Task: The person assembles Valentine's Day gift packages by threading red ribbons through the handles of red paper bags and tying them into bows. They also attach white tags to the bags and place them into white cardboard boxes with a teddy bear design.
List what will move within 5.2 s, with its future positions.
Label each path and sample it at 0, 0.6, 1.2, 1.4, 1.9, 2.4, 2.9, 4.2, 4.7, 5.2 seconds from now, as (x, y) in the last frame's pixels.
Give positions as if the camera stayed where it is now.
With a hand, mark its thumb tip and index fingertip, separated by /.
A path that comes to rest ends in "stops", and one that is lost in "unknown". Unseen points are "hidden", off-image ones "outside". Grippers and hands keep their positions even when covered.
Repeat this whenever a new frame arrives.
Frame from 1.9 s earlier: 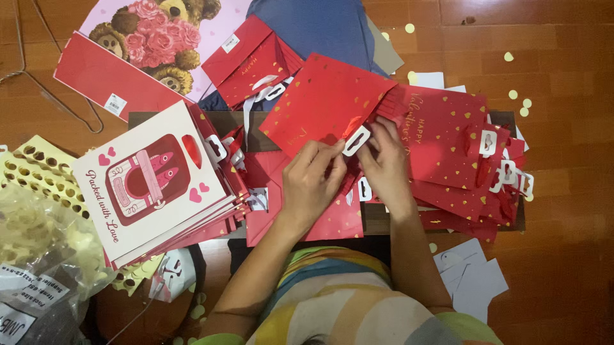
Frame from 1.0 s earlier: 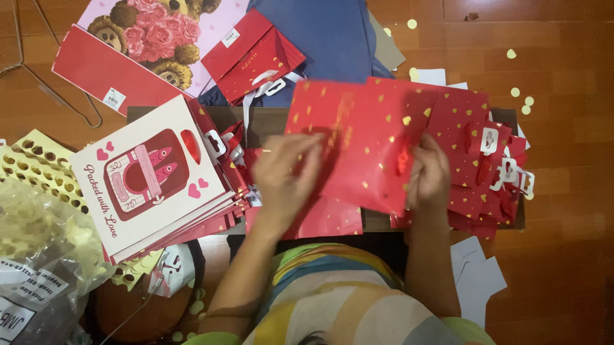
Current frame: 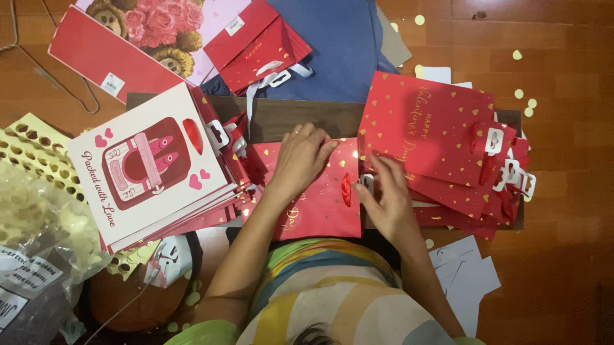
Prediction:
red Valentine's gift bag with gold hearts: (309, 190) (328, 170) (372, 122) (404, 144) (426, 144) stops
red Valentine's gift bag with gold hearts: hidden (323, 177) (373, 127) (404, 148) hidden hidden hidden hidden hidden hidden
stack of flat gift bags: (168, 178) (168, 178) (168, 178) (168, 178) (168, 178) (182, 183) (179, 187) (222, 172) (288, 145) (273, 155)
white 'Packed with Love' gift bag: (148, 163) (148, 163) (148, 163) (148, 163) (148, 163) (172, 169) (176, 170) (218, 160) (288, 132) (276, 135)
red ribbon handle: (193, 135) (193, 135) (193, 135) (193, 135) (193, 135) (193, 135) (204, 160) (264, 150) (351, 129) (334, 128)
left hand: (336, 144)/(325, 146) (350, 120)/(344, 109) (328, 141)/(328, 133) (328, 158)/(331, 149) (338, 175)/(339, 157) (214, 170)/(180, 139) (213, 176)/(197, 153) (250, 179)/(242, 149) (326, 160)/(320, 128) (338, 145)/(324, 140)
right hand: (360, 188)/(374, 157) (386, 187)/(395, 156) (427, 161)/(445, 139) (464, 165)/(476, 142) (411, 142)/(402, 114) (249, 172)/(262, 125) (227, 184)/(234, 133) (282, 171)/(284, 154) (360, 157)/(362, 137) (345, 164)/(358, 143)

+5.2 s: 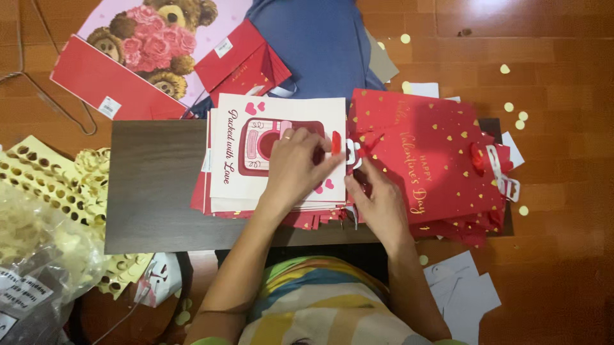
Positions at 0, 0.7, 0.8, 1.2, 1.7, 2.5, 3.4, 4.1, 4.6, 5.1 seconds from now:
red ribbon handle: (336, 143) (309, 144) (310, 144) (317, 141) (305, 139) (309, 143) (308, 143) (314, 170) (306, 162) (304, 168)
left hand: (339, 158)/(325, 153) (295, 144)/(295, 150) (305, 144)/(303, 145) (330, 174)/(323, 159) (320, 170)/(314, 167) (323, 175)/(318, 167) (318, 155)/(313, 139) (310, 139)/(310, 141) (319, 144)/(311, 132) (313, 145)/(311, 142)
right hand: (346, 177)/(357, 156) (328, 181)/(332, 151) (327, 179)/(331, 149) (352, 165)/(350, 143) (329, 173)/(329, 159) (341, 167)/(342, 162) (348, 159)/(344, 149) (331, 156)/(337, 141) (324, 165)/(324, 143) (327, 146)/(328, 138)

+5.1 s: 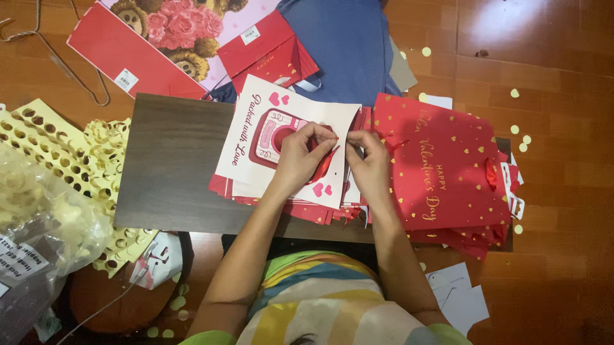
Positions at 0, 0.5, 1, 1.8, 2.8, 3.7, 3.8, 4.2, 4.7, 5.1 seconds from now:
white 'Packed with Love' gift bag: (287, 141) (289, 140) (288, 140) (289, 141) (303, 142) (298, 135) stops
red ribbon handle: (324, 163) (326, 162) (326, 156) (334, 131) (345, 100) (358, 89) stops
red ribbon with white heart tag: hidden hidden hidden hidden hidden (351, 139) (347, 137) (341, 133) (288, 133) (294, 149)
left hand: (334, 142)/(332, 138) (337, 144)/(339, 132) (332, 140)/(341, 129) (348, 125)/(352, 113) (336, 114)/(334, 96) (338, 138)/(332, 141) (344, 144)/(334, 149) (346, 147)/(339, 151) (288, 126)/(300, 123) (272, 157)/(275, 160)
right hand: (347, 145)/(348, 137) (350, 146)/(349, 139) (347, 141)/(346, 141) (348, 141)/(350, 134) (365, 141)/(361, 133) (362, 168)/(353, 171) (367, 157)/(354, 157) (338, 170)/(353, 138) (345, 164)/(346, 150) (344, 162)/(345, 152)

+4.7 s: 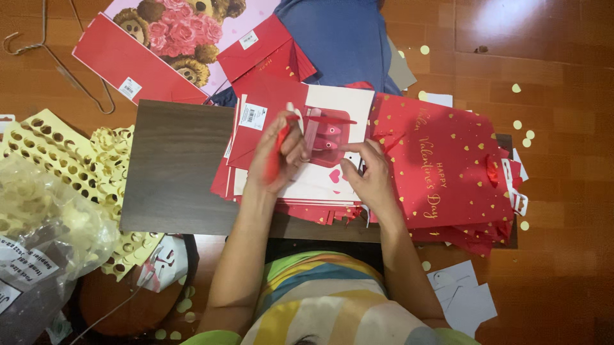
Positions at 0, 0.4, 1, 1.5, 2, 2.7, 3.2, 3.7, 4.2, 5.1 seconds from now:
white 'Packed with Love' gift bag: (300, 138) (300, 135) (297, 138) (297, 136) (292, 135) (290, 137) (290, 135) (291, 139) (311, 119) (166, 194)
red ribbon with white heart tag: (285, 134) (290, 148) (327, 168) (323, 173) (320, 168) (314, 167) (315, 164) (309, 168) (294, 181) (316, 127)
left hand: (285, 127)/(297, 123) (268, 158)/(273, 161) (358, 140)/(344, 128) (339, 133)/(335, 134) (328, 128)/(329, 126) (332, 133)/(331, 124) (338, 135)/(334, 125) (329, 125)/(331, 122) (322, 108)/(323, 102) (351, 142)/(353, 138)
right hand: (344, 163)/(344, 149) (343, 161)/(343, 151) (344, 167)/(336, 160) (358, 137)/(357, 118) (338, 126)/(338, 118) (348, 128)/(349, 123) (349, 127)/(352, 123) (343, 136)/(344, 126) (374, 128)/(370, 115) (226, 212)/(233, 167)

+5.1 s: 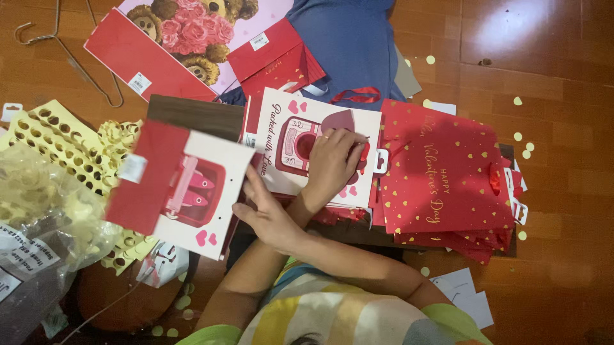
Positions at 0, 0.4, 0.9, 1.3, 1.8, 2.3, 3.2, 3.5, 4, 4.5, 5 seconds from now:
white 'Packed with Love' gift bag: (315, 148) (315, 148) (315, 148) (315, 148) (315, 148) (315, 148) (320, 145) (283, 139) (285, 139) (318, 139) (323, 137)
red ribbon with white heart tag: (336, 127) (336, 129) (348, 149) (418, 154) (411, 168) stops
red ribbon with white heart tag: (365, 153) (365, 153) (365, 153) (365, 153) (362, 147) (361, 147) (360, 154) (332, 143) (330, 148) (319, 151) (336, 156)
left hand: (361, 147)/(363, 142) (349, 139)/(350, 124) (349, 138)/(355, 123) (350, 140)/(356, 124) (364, 157)/(354, 154) (364, 159)/(353, 153) (353, 150)/(351, 143) (323, 129)/(322, 122) (335, 134)/(334, 129) (312, 121)/(328, 121) (358, 146)/(359, 134)
right hand: (237, 209)/(245, 166) (324, 165)/(320, 143) (341, 164)/(348, 142) (428, 140)/(411, 133) (374, 157)/(375, 147) (372, 158)/(374, 147) (366, 164)/(368, 147) (362, 164)/(366, 147) (354, 159)/(360, 141) (361, 158)/(372, 137) (373, 154)/(384, 136)

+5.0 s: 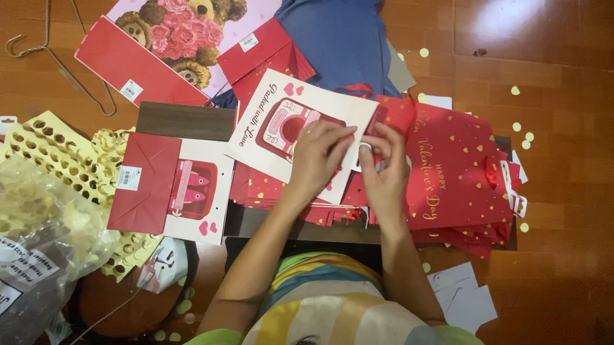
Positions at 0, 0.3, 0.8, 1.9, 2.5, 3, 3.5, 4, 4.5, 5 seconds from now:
red ribbon with white heart tag: (326, 151) (323, 151) (322, 150) (330, 128) (325, 130) (325, 129) (325, 129) (327, 129) (361, 176) (436, 160)
left hand: (349, 141)/(349, 127) (337, 133)/(340, 129) (338, 134)/(340, 128) (336, 143)/(328, 125) (332, 149)/(328, 150) (334, 160)/(333, 152) (333, 161)/(332, 157) (322, 145)/(321, 143) (365, 186)/(365, 172) (348, 215)/(346, 143)
right hand: (366, 148)/(376, 128) (354, 144)/(353, 126) (349, 137)/(351, 131) (360, 137)/(358, 130) (348, 156)/(349, 150) (345, 163)/(345, 157) (346, 167)/(343, 155) (367, 145)/(355, 145) (349, 176)/(347, 156) (447, 168)/(450, 156)

